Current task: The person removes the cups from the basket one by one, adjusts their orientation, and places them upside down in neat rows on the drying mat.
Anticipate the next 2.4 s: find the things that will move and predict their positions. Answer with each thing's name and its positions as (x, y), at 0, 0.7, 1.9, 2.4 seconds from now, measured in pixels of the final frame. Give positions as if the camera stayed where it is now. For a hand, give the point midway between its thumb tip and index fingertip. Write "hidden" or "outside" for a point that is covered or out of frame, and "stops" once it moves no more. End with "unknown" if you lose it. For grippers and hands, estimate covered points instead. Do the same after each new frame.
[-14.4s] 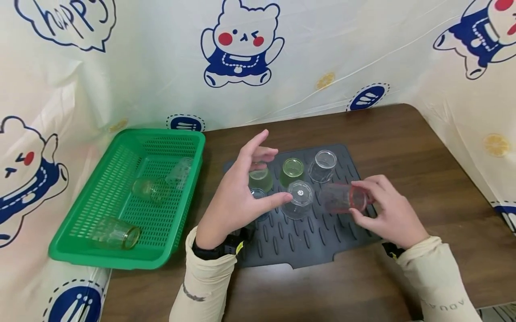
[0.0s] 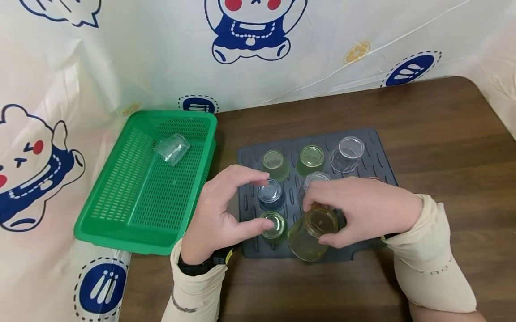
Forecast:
amber translucent cup: (313, 233) (306, 225) (302, 231) (302, 231)
left hand: (263, 200) (255, 191) (241, 155) (240, 155)
right hand: (306, 227) (297, 226) (318, 150) (311, 150)

